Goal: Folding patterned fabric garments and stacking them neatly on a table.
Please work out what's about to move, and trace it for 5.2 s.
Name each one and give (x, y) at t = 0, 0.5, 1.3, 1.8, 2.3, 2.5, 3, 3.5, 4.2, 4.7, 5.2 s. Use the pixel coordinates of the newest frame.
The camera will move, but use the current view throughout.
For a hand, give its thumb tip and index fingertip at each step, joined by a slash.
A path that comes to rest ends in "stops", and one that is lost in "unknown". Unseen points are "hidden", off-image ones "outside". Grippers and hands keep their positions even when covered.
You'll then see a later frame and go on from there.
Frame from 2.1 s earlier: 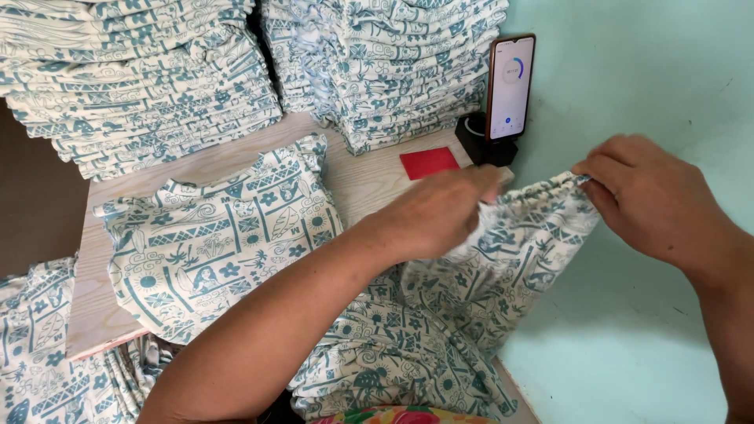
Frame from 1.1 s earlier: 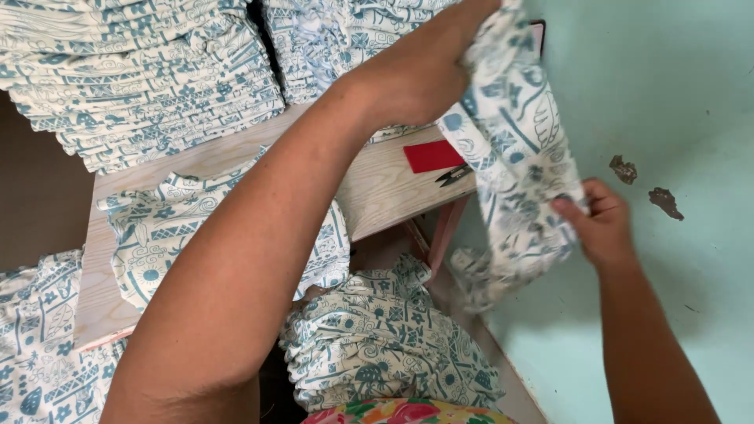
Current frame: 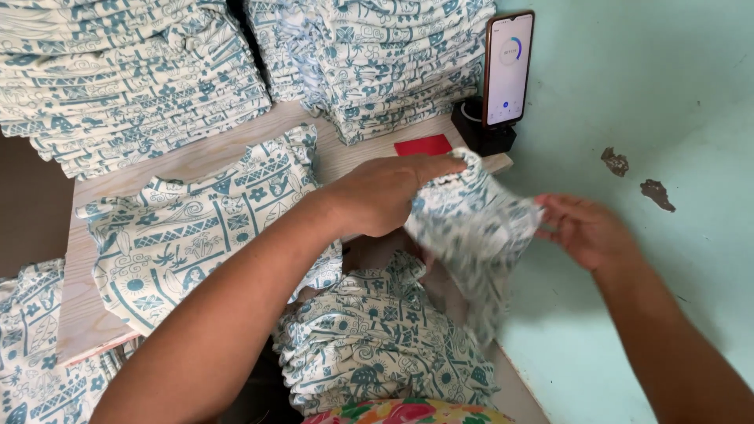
teal and white patterned pants: (474, 236) (484, 307) (530, 170) (282, 187) (167, 417) (195, 416) (65, 417) outside (210, 202) (216, 207) (193, 220)
left hand: (406, 195)/(461, 161) (409, 271)/(474, 250) (489, 125)/(562, 111) unknown
right hand: (561, 201)/(544, 198) (557, 305)/(543, 300) (589, 185)/(584, 167) (405, 157)/(393, 124) (343, 285)/(337, 284) (333, 291)/(357, 300) (340, 307)/(330, 291) (293, 184)/(291, 153) (271, 125)/(273, 140) (276, 175)/(268, 145) (319, 216)/(329, 208)

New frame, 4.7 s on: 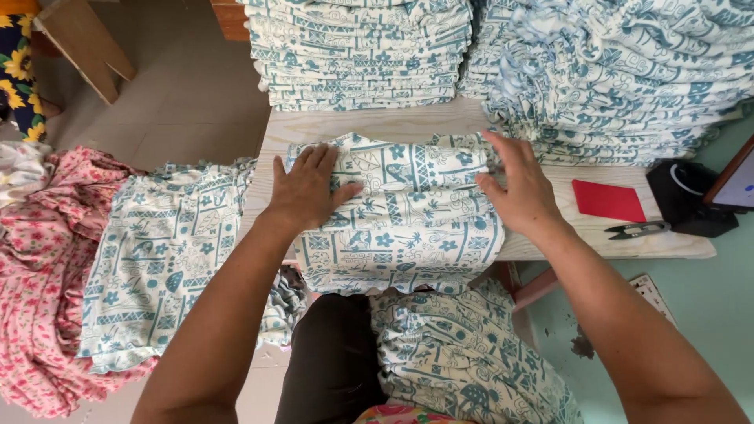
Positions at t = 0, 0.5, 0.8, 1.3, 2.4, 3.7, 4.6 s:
teal and white patterned pants: (406, 183) (391, 188) (391, 188) (391, 188) hidden hidden hidden
teal and white patterned shirt: (398, 253) (398, 253) (400, 248) (391, 284) (379, 207) (393, 197) (393, 197)
teal and white patterned shirt: (159, 261) (159, 261) (159, 261) (159, 261) (159, 261) outside outside
left hand: (360, 181)/(334, 153) (294, 222)/(272, 204) (315, 257)/(280, 217) (274, 343)/(266, 352) (269, 216)/(267, 200) (344, 337)/(342, 334) (512, 309)/(596, 299)
right hand: (478, 174)/(480, 141) (502, 231)/(509, 225) (493, 249)/(500, 248) (530, 313)/(519, 300) (444, 203)/(448, 172) (388, 322)/(386, 297) outside

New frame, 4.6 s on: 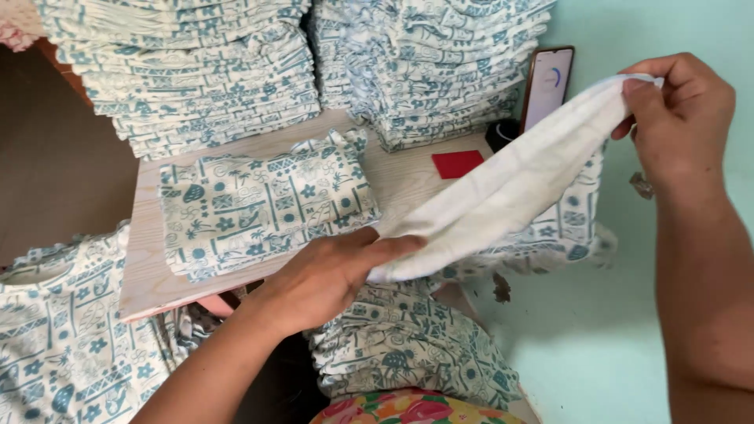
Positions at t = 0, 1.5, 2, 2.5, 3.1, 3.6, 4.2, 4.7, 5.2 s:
teal and white patterned shirt: (524, 194) (531, 242) (382, 178) (232, 60) (255, 212) (243, 203) (264, 209) (254, 214) (256, 216)
left hand: (354, 266)/(404, 235) (396, 185)/(399, 183) outside/(95, 29) outside (165, 186)/(174, 180) (124, 168)/(128, 161) (147, 159)/(143, 149) (180, 203)/(173, 186) (294, 332)/(295, 327)

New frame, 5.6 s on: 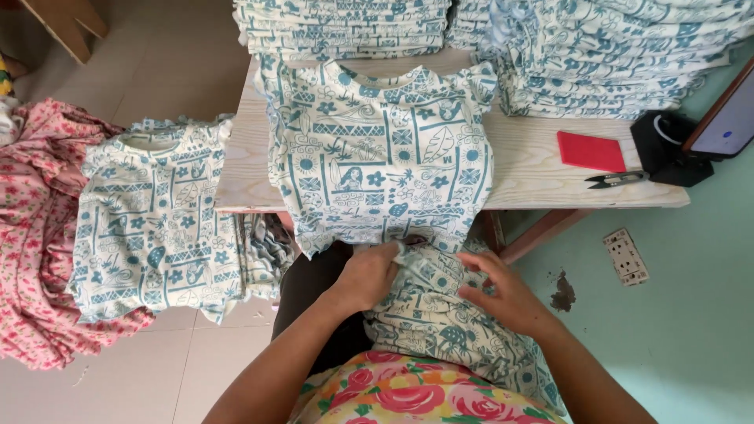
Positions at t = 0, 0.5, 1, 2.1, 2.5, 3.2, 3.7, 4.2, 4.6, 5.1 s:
teal and white patterned pants: (442, 306) (527, 267) (641, 289) (708, 363) (679, 274) (729, 266) (683, 291) (663, 252) (640, 234) (642, 254)
left hand: (392, 261)/(397, 249) (466, 295)/(476, 288) (623, 283)/(615, 268) outside (737, 189)/(728, 169) outside/(744, 175) (691, 216)/(739, 227) (753, 233)/outside outside (713, 177)/outside
right hand: (456, 288)/(457, 258) (556, 276)/(553, 248) (749, 305)/(733, 276) outside outside outside outside (733, 277)/(742, 267) (631, 276)/(624, 261) outside/(722, 248)

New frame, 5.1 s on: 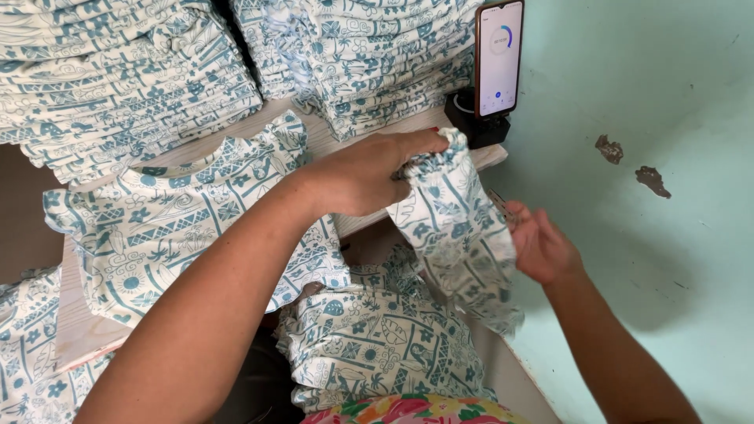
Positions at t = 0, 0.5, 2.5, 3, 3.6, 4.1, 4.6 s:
teal and white patterned pants: (459, 230) (484, 263) (286, 148) (326, 156) (230, 174) (166, 206) (132, 229)
left hand: (393, 178)/(442, 143) (389, 279)/(440, 258) (56, 281)/(65, 237) (94, 246)/(94, 217) (221, 205)/(219, 194) (228, 250)/(224, 248) outside
right hand: (539, 208)/(507, 200) (531, 299)/(521, 293) (431, 42)/(445, 41) (410, 50)/(423, 38) (233, 12)/outside (135, 98)/(121, 79) (57, 186)/(50, 160)

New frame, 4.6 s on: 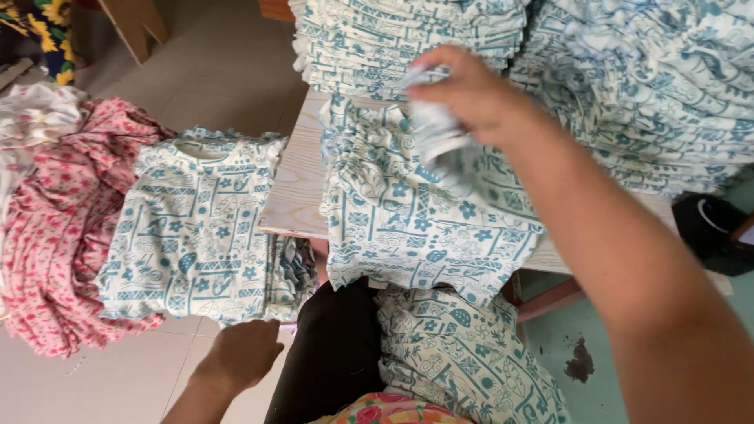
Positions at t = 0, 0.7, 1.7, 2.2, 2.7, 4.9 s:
teal and white patterned shirt: (418, 241) (418, 241) (428, 281) (452, 178) (433, 169) (433, 169)
teal and white patterned shirt: (191, 230) (191, 230) (191, 230) (191, 230) (167, 237) (444, 360)
left hand: (278, 342)/(267, 341) (386, 162)/(381, 142) (306, 335)/(297, 338) (365, 133)/(361, 117) (245, 309)/(239, 297) (247, 224)/(258, 208)
right hand: (413, 97)/(409, 69) (467, 161)/(477, 143) (557, 340)/(541, 335) (539, 176)/(539, 161) (582, 252)/(573, 239) unknown

